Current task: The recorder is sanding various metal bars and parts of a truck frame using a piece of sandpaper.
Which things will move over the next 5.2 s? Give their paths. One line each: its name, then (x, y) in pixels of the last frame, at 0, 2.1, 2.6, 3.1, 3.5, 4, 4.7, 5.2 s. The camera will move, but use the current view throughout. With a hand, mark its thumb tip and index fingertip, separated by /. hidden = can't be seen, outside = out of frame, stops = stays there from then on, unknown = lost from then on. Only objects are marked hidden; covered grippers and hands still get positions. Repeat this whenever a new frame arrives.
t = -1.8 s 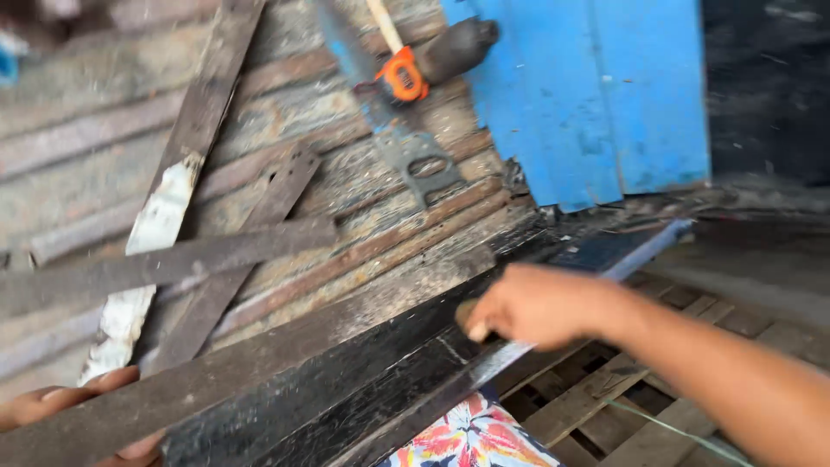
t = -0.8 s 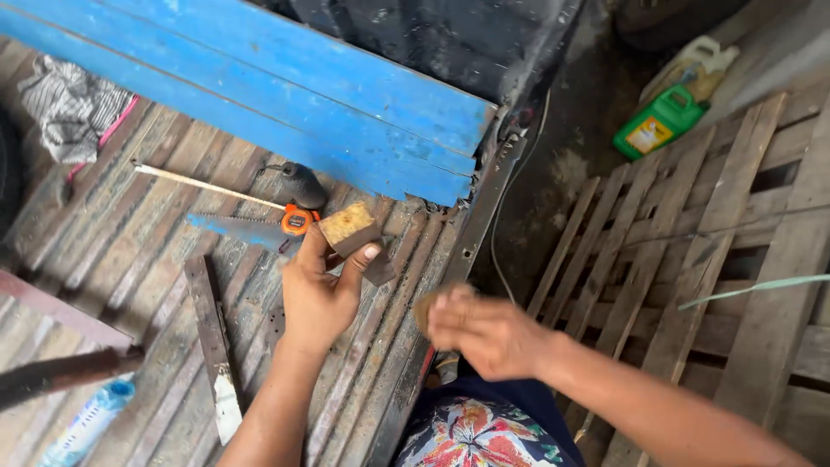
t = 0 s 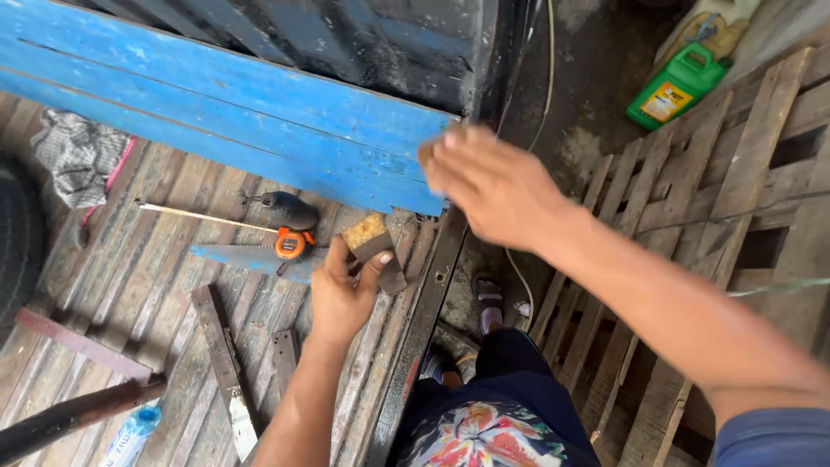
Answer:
long dark brown wooden bar: (375, 250) hidden hidden (280, 286) (318, 247) (339, 247) (360, 216) (347, 249)
worn brush with brown bristles: (431, 153) outside outside outside (476, 124) (476, 176) (476, 237) (445, 275)
right hand: (455, 191)/(440, 176) outside unknown

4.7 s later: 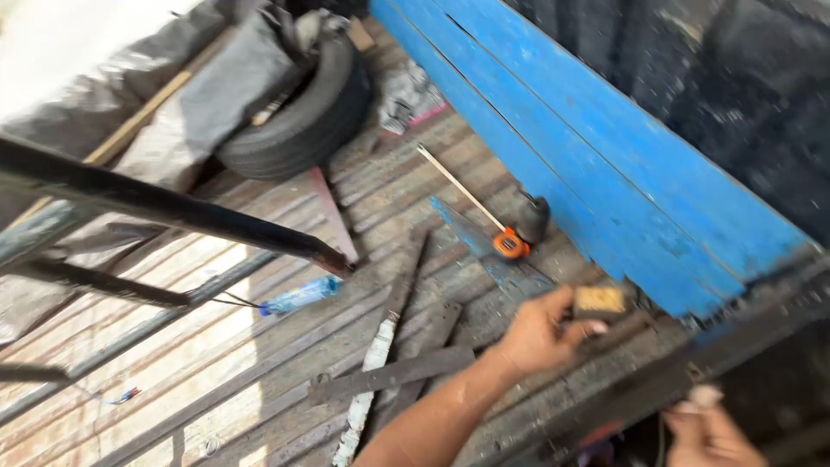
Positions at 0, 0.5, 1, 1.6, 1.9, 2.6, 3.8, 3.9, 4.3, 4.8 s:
long dark brown wooden bar: (610, 305) (569, 320) (568, 321) (550, 317) (546, 320) (536, 313) (545, 322) (548, 327) (550, 329) (554, 335)
worn brush with brown bristles: (702, 398) (644, 409) outside (747, 302) (773, 301) (763, 326) (599, 450) (643, 433) (675, 392) (662, 414)
left hand: (598, 326)/(584, 302) (568, 331)/(565, 318) (566, 331)/(558, 315) (546, 326)/(540, 316) (543, 330)/(534, 317) (532, 321)/(524, 312) (535, 327)/(530, 321) (538, 330)/(533, 322) (543, 336)/(537, 331) (546, 343)/(542, 331)
right hand: (686, 406)/(681, 390) (644, 433)/(637, 411) (616, 461)/(600, 452) (775, 348)/(751, 320) (808, 338)/(774, 312) (809, 351)/(790, 326) (622, 441)/(611, 433) (659, 425)/(649, 419) (698, 379)/(687, 358) (686, 401)/(676, 371)

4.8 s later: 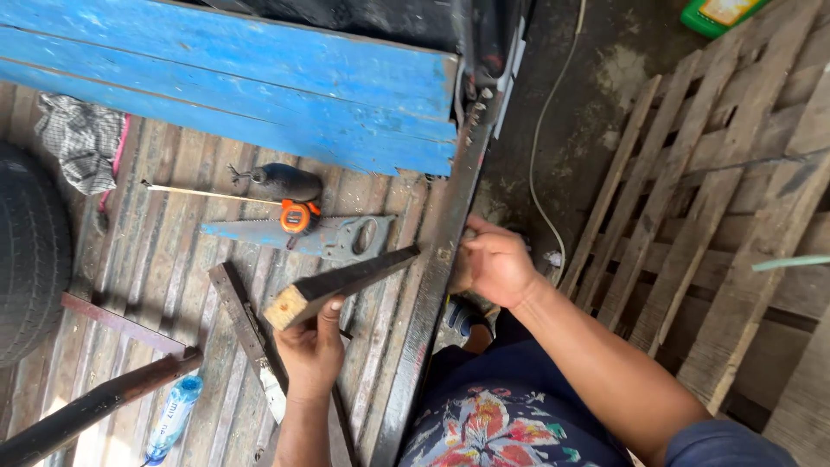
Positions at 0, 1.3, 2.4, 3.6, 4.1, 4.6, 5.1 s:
long dark brown wooden bar: (341, 284) (343, 285) (354, 295) (265, 323) outside outside (230, 414)
worn brush with brown bristles: (462, 266) (461, 267) (455, 331) (496, 196) (341, 237) (325, 255) (325, 255)
left hand: (338, 298)/(331, 289) (337, 298)/(330, 285) (357, 307)/(348, 294) (256, 346)/(252, 342) outside outside outside
right hand: (470, 240)/(448, 224) (489, 261)/(473, 249) (456, 332)/(455, 323) (500, 199)/(480, 187) (323, 234)/(313, 238) (299, 278)/(262, 261) (374, 271)/(296, 230)

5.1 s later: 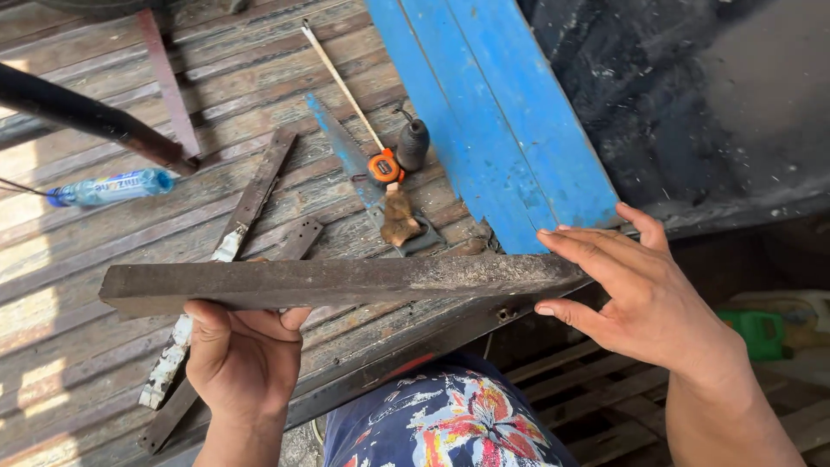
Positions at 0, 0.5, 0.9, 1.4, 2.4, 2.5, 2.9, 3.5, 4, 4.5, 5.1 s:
long dark brown wooden bar: (350, 282) (477, 348) (502, 329) (501, 306) (489, 309) (488, 310) (487, 312) (490, 313) (519, 308) (519, 308) (543, 305)
left hand: (194, 309)/(226, 274) (355, 394)/(352, 350) (393, 385)/(384, 350) (393, 367)/(382, 333) (402, 374)/(385, 330) (403, 374)/(386, 329) (401, 375)/(388, 329) (396, 378)/(386, 328) (390, 383)/(373, 351) (389, 382)/(375, 352) (399, 387)/(386, 347)
right hand: (546, 312)/(545, 237) (650, 341)/(653, 300) (638, 293)/(658, 268) (627, 271)/(673, 261) (593, 297)/(575, 249) (592, 296)/(568, 253) (600, 285)/(572, 255) (605, 287)/(573, 244) (759, 274)/(741, 273) (687, 257)/(669, 259) (687, 249)/(671, 266)

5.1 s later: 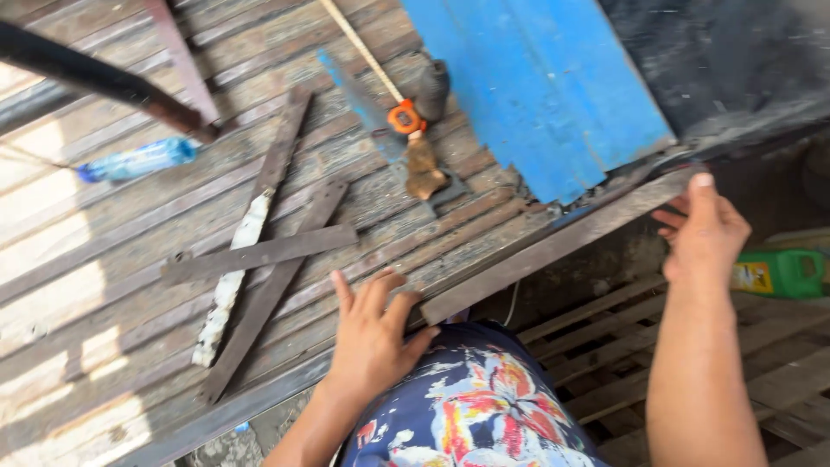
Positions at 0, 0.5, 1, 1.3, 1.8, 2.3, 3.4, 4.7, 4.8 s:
long dark brown wooden bar: (564, 243) (563, 238) (548, 242) (570, 255) (714, 246) (561, 293) (547, 238) (547, 249) (545, 247)
left hand: (430, 333)/(413, 295) (429, 336)/(417, 299) (440, 324)/(427, 297) (453, 332)/(453, 310) (464, 374)/(465, 326) (462, 412)/(439, 304) (415, 325)/(415, 288) (436, 334)/(429, 288) (433, 332)/(425, 290)
right hand: (701, 176)/(683, 196) (701, 160)/(682, 181) (680, 165)/(664, 199) (650, 193)/(657, 229) (807, 223)/(756, 200) (598, 297)/(588, 260) (477, 288)/(448, 276) (677, 222)/(670, 208) (684, 207)/(668, 199)

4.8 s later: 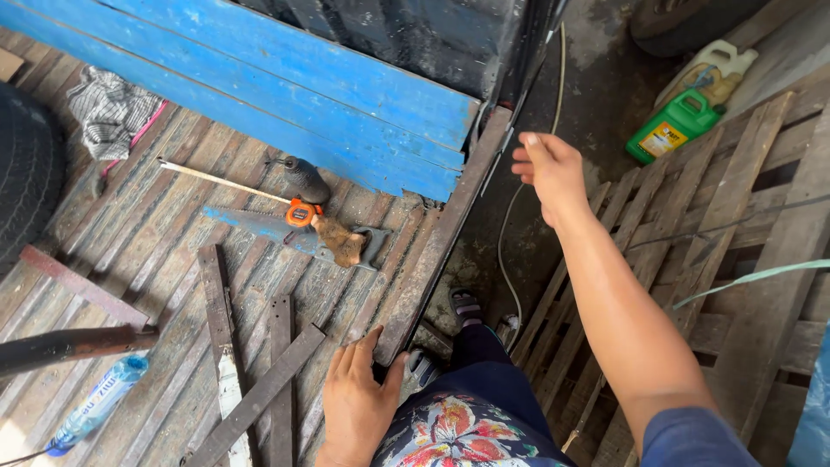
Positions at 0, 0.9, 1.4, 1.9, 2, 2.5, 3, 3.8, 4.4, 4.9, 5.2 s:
left hand: (404, 358)/(375, 328) (405, 357)/(380, 328) (402, 354)/(378, 324) (405, 365)/(370, 331) (406, 366)/(375, 336) (407, 372)/(385, 342) (400, 376)/(380, 350) (398, 366)/(385, 347) (406, 351)/(386, 343) (421, 360)/(383, 316) (438, 346)/(396, 288)
right hand: (530, 136)/(520, 137) (509, 119)/(508, 132) (509, 120)/(508, 135) (544, 170)/(540, 177) (542, 210)/(541, 218) (526, 201)/(531, 178) (504, 189)/(511, 161) (521, 207)/(528, 176) (510, 225)/(511, 197) (512, 232)/(517, 211) (512, 225)/(514, 197)

